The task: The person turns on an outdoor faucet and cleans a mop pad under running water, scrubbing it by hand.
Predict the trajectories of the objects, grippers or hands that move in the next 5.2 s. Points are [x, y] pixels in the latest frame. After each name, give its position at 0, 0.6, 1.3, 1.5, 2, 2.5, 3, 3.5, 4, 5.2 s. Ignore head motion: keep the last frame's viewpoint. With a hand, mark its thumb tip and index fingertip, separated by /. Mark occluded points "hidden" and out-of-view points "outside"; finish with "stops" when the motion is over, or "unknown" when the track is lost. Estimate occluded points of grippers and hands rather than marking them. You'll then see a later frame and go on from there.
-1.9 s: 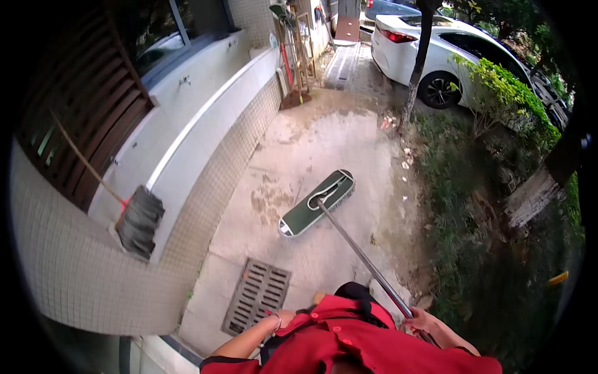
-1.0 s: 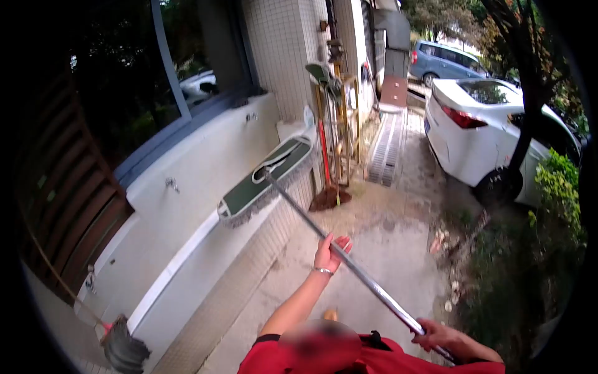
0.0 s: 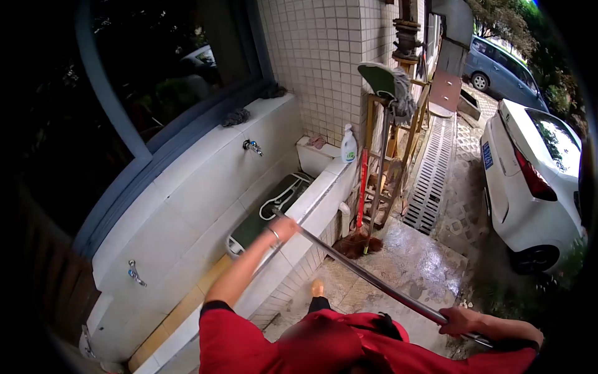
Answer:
green flat mop with metal pole: [270, 212] [266, 191] [257, 184] [251, 188] [238, 196] [225, 160] [240, 151] [244, 183] [231, 143] [263, 159]
left hand: [298, 230]/[292, 232] [263, 147]/[259, 147] [336, 190]/[338, 173] [320, 172]/[319, 169] [301, 177]/[300, 169] [271, 171]/[272, 169] [252, 193]/[255, 194] [238, 242]/[234, 249] [225, 174]/[224, 179] [287, 190]/[287, 184]
right hand: [440, 332]/[442, 326] [460, 239]/[465, 238] [448, 124]/[446, 112] [391, 82]/[390, 63] [315, 78]/[312, 71] [289, 91]/[296, 88] [294, 116]/[296, 110] [271, 77]/[275, 86] [312, 43]/[315, 53] [350, 85]/[352, 96]

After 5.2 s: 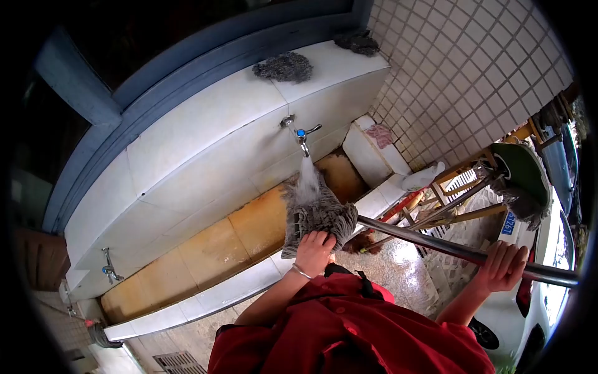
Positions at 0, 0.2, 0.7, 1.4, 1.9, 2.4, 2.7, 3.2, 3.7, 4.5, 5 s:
green flat mop with metal pole: [316, 213] [304, 206] [256, 223] [270, 216] [279, 212] [272, 217] [272, 205] [279, 209] [286, 210] stops
left hand: [329, 250]/[332, 241] [294, 239]/[288, 229] [270, 214]/[269, 210] [303, 164]/[307, 165] [332, 212]/[333, 203] [342, 200]/[344, 191] [348, 195]/[346, 185] [348, 203]/[348, 193] [348, 207]/[348, 201] [352, 215]/[353, 207] [361, 217]/[362, 210]
right hand: [525, 260]/[513, 269] [540, 227]/[527, 232] [350, 168]/[361, 168] [397, 212]/[406, 213] [398, 212]/[406, 212] [413, 190]/[419, 198] [418, 204]/[426, 207] [420, 198]/[432, 199] [404, 211]/[413, 203] [445, 233]/[450, 226] [461, 241]/[463, 231]

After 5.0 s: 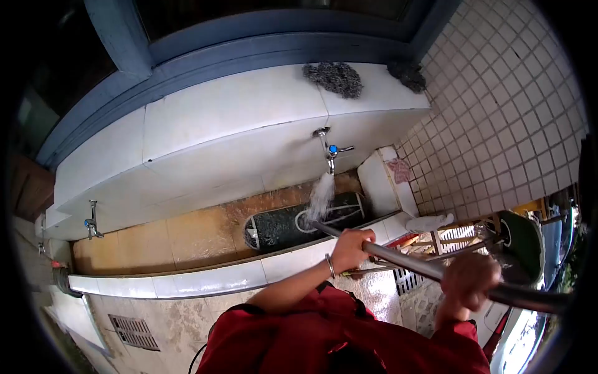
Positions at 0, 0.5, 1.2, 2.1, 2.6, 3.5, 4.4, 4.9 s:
green flat mop with metal pole: [306, 222] [300, 214] [303, 216] [295, 216] [282, 226] [278, 233] [294, 232] [301, 230]
left hand: [368, 249]/[370, 242] [360, 236]/[362, 229] [367, 250]/[370, 242] [313, 204]/[315, 206] [317, 202]/[319, 201] [356, 236]/[361, 228] [361, 244]/[363, 237] [362, 250]/[363, 246]
right hand: [473, 302]/[473, 292] [449, 275]/[452, 272] [475, 300]/[474, 294] [418, 267]/[427, 266] [415, 278]/[422, 275] [441, 285]/[448, 277] [448, 293]/[456, 286] [443, 309]/[450, 299]

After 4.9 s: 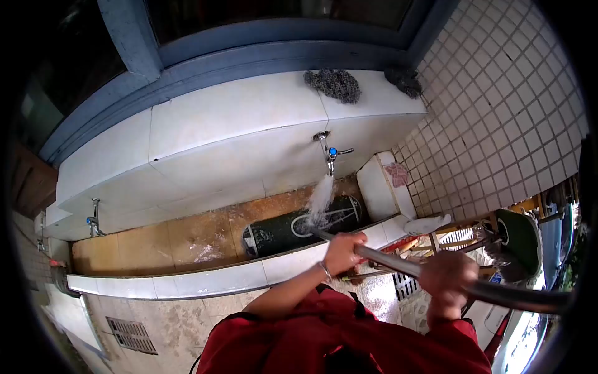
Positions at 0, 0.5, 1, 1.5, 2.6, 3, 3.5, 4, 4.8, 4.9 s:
green flat mop with metal pole: [303, 226] [308, 223] [307, 219] [343, 195] [389, 181] [404, 200] [385, 221] [334, 226] [295, 223] [288, 224]
left hand: [361, 249]/[363, 244] [366, 250]/[366, 244] [358, 255]/[359, 248] [342, 228]/[345, 228] [334, 210]/[334, 208] [385, 214]/[387, 208] [357, 210]/[357, 206] [247, 240]/[245, 238] [256, 225]/[250, 228] [253, 220]/[249, 227]
right hand: [441, 295]/[448, 287] [452, 293]/[457, 288] [437, 305]/[438, 305] [435, 290]/[437, 287] [460, 252]/[460, 253] [455, 259]/[458, 262] [451, 267]/[454, 269] [410, 247]/[414, 238] [456, 140]/[458, 157] [456, 159]/[458, 174]

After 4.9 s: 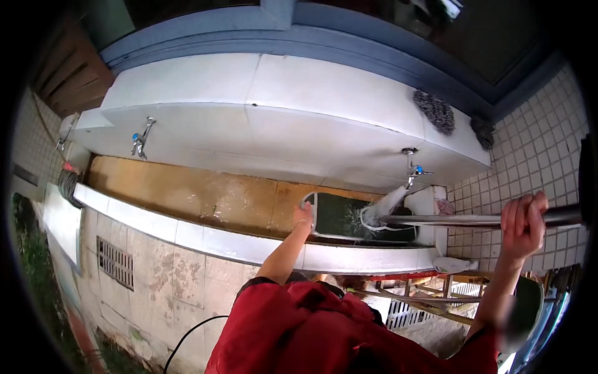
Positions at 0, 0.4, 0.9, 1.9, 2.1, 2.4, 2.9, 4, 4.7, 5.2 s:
green flat mop with metal pole: [366, 218] [383, 214] [413, 220] [423, 221] [447, 226] [444, 239] [365, 227] [360, 232] [361, 230] [370, 225]
left hand: [308, 203]/[300, 208] [347, 170]/[338, 174] [377, 209]/[368, 203] [382, 216]/[381, 203] [397, 211]/[399, 197] [403, 204]/[404, 196] [338, 226]/[343, 227] [326, 243]/[328, 240] [329, 248]/[331, 236] [342, 240]/[341, 231]
right hand: [535, 207]/[531, 217] [550, 265]/[543, 271] [501, 320]/[494, 325] [496, 335]/[488, 340] [502, 347]/[494, 351] [522, 277]/[513, 284] [424, 263]/[428, 252] [471, 262]/[466, 262] [472, 262]/[462, 265] [366, 240]/[361, 227]

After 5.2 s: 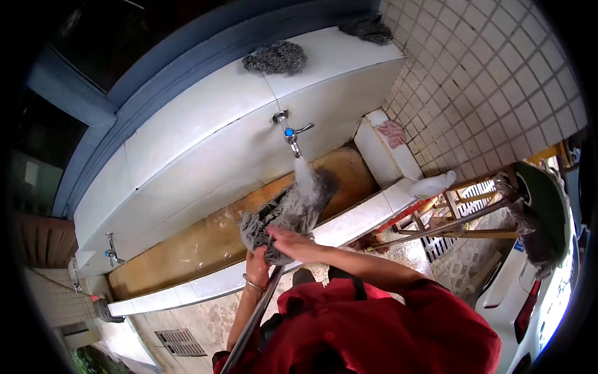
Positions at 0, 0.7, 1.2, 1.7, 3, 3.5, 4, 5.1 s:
steel wool scrubber: [276, 59] [276, 59] [276, 59] [276, 59] [276, 59] [276, 59] [262, 69] [335, 194]
left hand: [262, 245]/[263, 235] [267, 250]/[264, 240] [268, 248]/[265, 238] [267, 249]/[266, 240] [266, 247]/[262, 235] [267, 245]/[260, 231] [269, 244]/[258, 232] [280, 247]/[277, 237]
right hand: [284, 234]/[280, 221] [307, 175]/[300, 176] [307, 202]/[305, 200] [317, 194]/[314, 197] [285, 184]/[278, 185] [310, 161]/[306, 165] [265, 83]/[257, 65] [330, 190]/[328, 185]

